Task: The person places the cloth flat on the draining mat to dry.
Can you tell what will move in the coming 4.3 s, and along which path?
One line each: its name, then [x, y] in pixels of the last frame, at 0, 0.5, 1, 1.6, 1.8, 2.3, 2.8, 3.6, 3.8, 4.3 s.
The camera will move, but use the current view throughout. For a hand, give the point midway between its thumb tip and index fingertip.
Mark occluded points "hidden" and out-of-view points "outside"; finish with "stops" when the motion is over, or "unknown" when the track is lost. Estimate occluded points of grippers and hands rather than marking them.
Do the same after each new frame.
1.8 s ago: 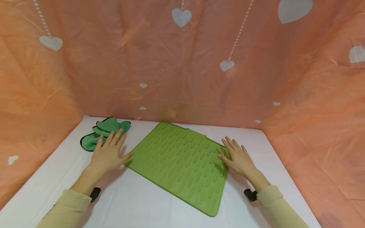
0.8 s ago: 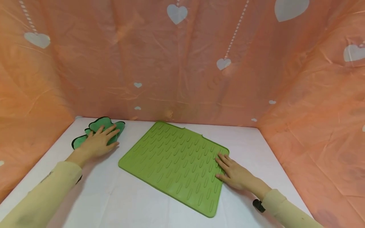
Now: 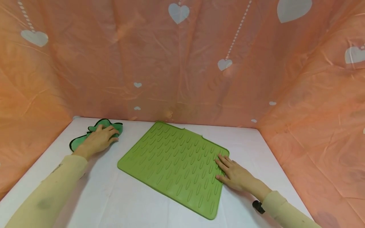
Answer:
green cloth with black trim: [98, 134] [99, 135] [108, 137] [137, 132] [152, 135] [181, 150] [179, 154] stops
left hand: [117, 137] [115, 137] [117, 130] [141, 124] [156, 126] [190, 137] [185, 147] [179, 151] [179, 150] [166, 133]

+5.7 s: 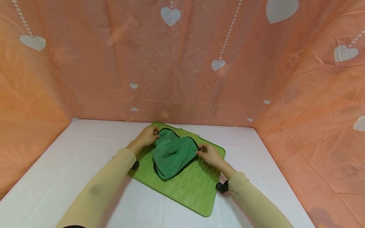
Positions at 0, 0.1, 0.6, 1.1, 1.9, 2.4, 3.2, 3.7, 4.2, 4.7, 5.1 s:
green cloth with black trim: [173, 153] [174, 152] [179, 148] [181, 147] [181, 148] [181, 148] [181, 146] [182, 146] [182, 146] [180, 147] [177, 148]
left hand: [158, 134] [158, 132] [155, 129] [157, 130] [159, 130] [155, 130] [158, 144] [161, 143] [160, 142] [155, 140] [149, 138]
right hand: [194, 152] [196, 150] [206, 143] [208, 141] [209, 143] [208, 143] [173, 165] [167, 168] [169, 167] [174, 168] [183, 172]

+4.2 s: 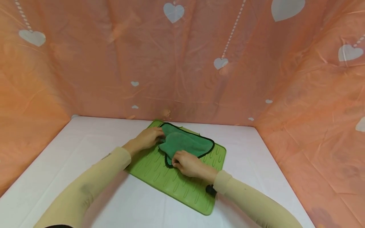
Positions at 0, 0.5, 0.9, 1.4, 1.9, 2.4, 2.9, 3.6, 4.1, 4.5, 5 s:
green cloth with black trim: [183, 144] [181, 145] [178, 147] [178, 152] [178, 152] [178, 151] [178, 150] [176, 152] stops
left hand: [161, 141] [156, 138] [150, 136] [147, 142] [148, 149] [152, 154] [151, 150] [145, 147] [150, 150] [142, 143] [145, 146]
right hand: [171, 165] [175, 166] [184, 171] [189, 181] [171, 170] [161, 175] [163, 173] [172, 179] [172, 179] [188, 165] [190, 168]

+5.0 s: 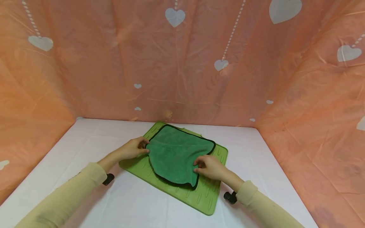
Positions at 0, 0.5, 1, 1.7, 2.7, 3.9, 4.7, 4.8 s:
left hand: [148, 147] [149, 144] [146, 142] [139, 146] [139, 151] [163, 157] [194, 196] [194, 196]
right hand: [192, 168] [191, 169] [196, 168] [192, 176] [187, 190] [207, 151] [210, 147] [210, 146]

